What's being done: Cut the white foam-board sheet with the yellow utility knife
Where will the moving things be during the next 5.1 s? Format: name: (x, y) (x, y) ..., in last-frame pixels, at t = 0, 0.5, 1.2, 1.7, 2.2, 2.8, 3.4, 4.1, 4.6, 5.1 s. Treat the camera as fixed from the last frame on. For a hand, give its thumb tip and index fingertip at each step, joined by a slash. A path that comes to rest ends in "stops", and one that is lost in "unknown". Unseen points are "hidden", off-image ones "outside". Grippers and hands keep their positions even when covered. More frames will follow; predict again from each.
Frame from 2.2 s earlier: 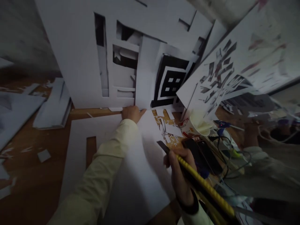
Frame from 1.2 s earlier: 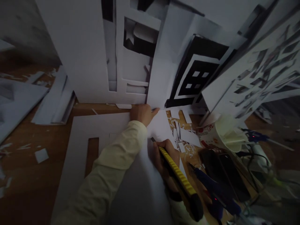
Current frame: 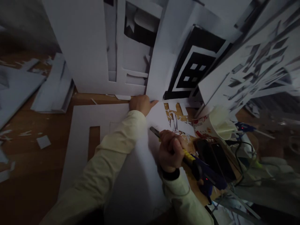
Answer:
yellow utility knife: (182, 154) (181, 148) (181, 154) (182, 155) (184, 158) (183, 131) (186, 144) (188, 146) (190, 153) (191, 155)
right hand: (175, 137)/(171, 150) (171, 137)/(167, 150) (172, 138)/(170, 151) (174, 141)/(171, 154) (173, 142)/(173, 157) (164, 120)/(170, 131) (175, 127)/(171, 141) (180, 130)/(172, 145) (181, 137)/(174, 151) (183, 139)/(175, 153)

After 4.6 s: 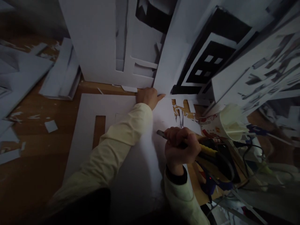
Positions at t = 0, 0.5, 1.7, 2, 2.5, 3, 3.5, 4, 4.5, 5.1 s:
yellow utility knife: (199, 150) (199, 152) (207, 149) (205, 143) (199, 137) (201, 146) (202, 151) (205, 158) (204, 155) hidden
white foam-board sheet with a slot: (126, 151) (125, 152) (127, 144) (128, 146) (128, 152) (127, 152) (126, 151) (126, 151) (127, 152) (159, 155)
left hand: (165, 94)/(153, 97) (165, 94)/(153, 97) (185, 83)/(169, 84) (179, 85)/(164, 90) (171, 96)/(160, 97) (170, 99)/(159, 98) (170, 99)/(159, 98) (171, 99)/(158, 98) (176, 103)/(158, 102) unknown
right hand: (190, 132)/(180, 147) (192, 135)/(181, 149) (198, 132)/(184, 145) (192, 120)/(184, 140) (184, 117)/(181, 138) (184, 125)/(182, 144) (185, 130)/(183, 149) (189, 136)/(185, 156) (188, 137)/(183, 146) unknown

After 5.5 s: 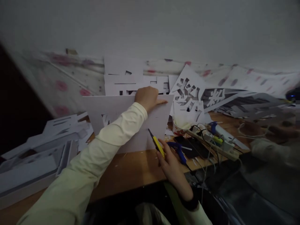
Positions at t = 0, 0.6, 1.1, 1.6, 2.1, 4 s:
yellow utility knife: (160, 139) (154, 135) (152, 128) (153, 125) hidden (145, 132)
white foam-board sheet with a slot: (129, 124) (132, 124) (132, 124) (133, 124) (130, 123) (131, 158)
left hand: (167, 102)/(153, 98) (149, 111)/(150, 105) (148, 111)/(147, 105) (148, 111)/(148, 105) (147, 110)/(146, 103) (143, 124)/(136, 126)

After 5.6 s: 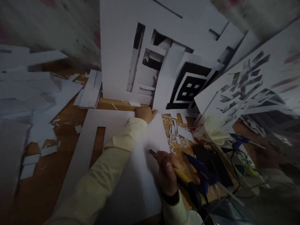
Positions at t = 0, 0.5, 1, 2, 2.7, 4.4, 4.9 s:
yellow utility knife: (178, 175) hidden hidden (179, 200) (180, 211) (199, 202) (182, 180)

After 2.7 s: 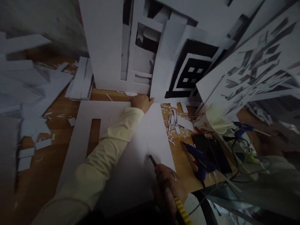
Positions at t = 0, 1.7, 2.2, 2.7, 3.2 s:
yellow utility knife: (174, 199) (194, 191) (178, 170) (174, 171) (168, 171)
right hand: (170, 190)/(166, 198) (197, 192)/(180, 192) (172, 163)/(167, 169) (168, 163)/(163, 169) (161, 165)/(158, 170)

